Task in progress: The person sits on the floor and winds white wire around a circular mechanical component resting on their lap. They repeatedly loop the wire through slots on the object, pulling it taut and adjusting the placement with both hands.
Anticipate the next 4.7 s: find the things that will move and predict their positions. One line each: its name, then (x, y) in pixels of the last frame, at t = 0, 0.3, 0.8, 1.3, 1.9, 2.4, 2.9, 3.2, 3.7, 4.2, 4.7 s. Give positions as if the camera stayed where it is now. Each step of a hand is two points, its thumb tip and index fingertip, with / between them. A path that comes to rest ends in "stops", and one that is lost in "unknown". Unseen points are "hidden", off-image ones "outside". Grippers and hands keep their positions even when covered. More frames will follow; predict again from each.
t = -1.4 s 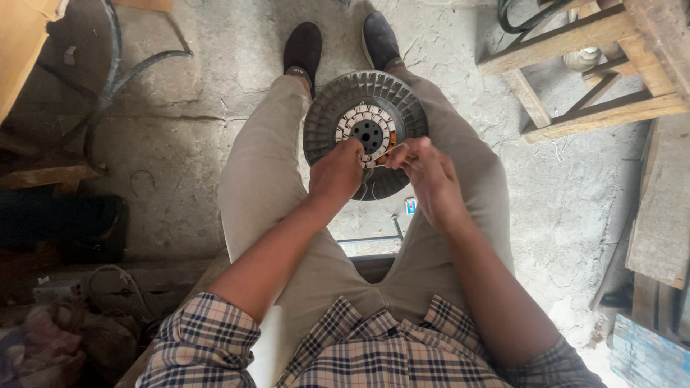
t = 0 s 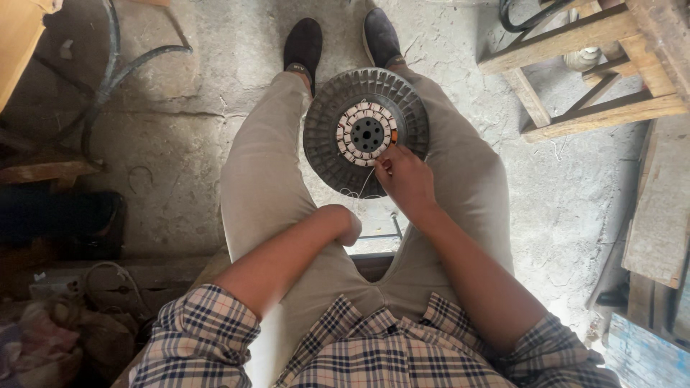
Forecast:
white wire: (368, 179) (366, 184) (363, 184) (365, 180) (365, 177) (451, 197) (380, 191) (365, 182) (362, 185) (365, 177) (365, 177)
left hand: (343, 239)/(342, 239) (359, 209)/(358, 213) (358, 236)/(354, 233) (339, 218)/(335, 211) (338, 184)/(336, 184) (392, 172)/(395, 163) (389, 258)/(413, 247) (344, 253)/(347, 251) (348, 233)/(344, 231) (375, 204)/(347, 205) (370, 207)/(342, 190)
right hand: (377, 164)/(385, 162) (372, 173)/(378, 172) (373, 163)/(381, 162) (383, 163)/(390, 158) (386, 147)/(377, 161) (577, 295)/(527, 273) (411, 214)/(426, 208) (390, 167)/(396, 165) (373, 166)/(380, 165) stops

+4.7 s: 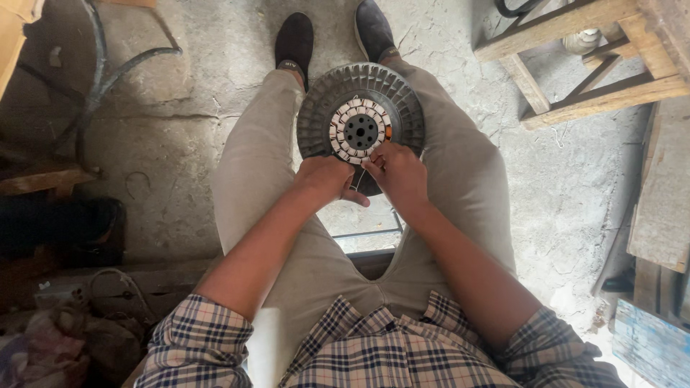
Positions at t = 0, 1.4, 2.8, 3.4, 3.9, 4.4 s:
white wire: (360, 179) (391, 169) (363, 181) (362, 181) (363, 182) (364, 186)
left hand: (366, 209)/(338, 192) (371, 158)/(368, 154) (355, 239)/(351, 234) (343, 130)/(330, 108) (343, 130)/(331, 116) (346, 132)/(330, 123)
right hand: (365, 166)/(377, 161) (482, 232)/(444, 202) (378, 164)/(381, 162) (373, 165)/(376, 163) (372, 165)/(379, 163) (374, 167)/(381, 164)

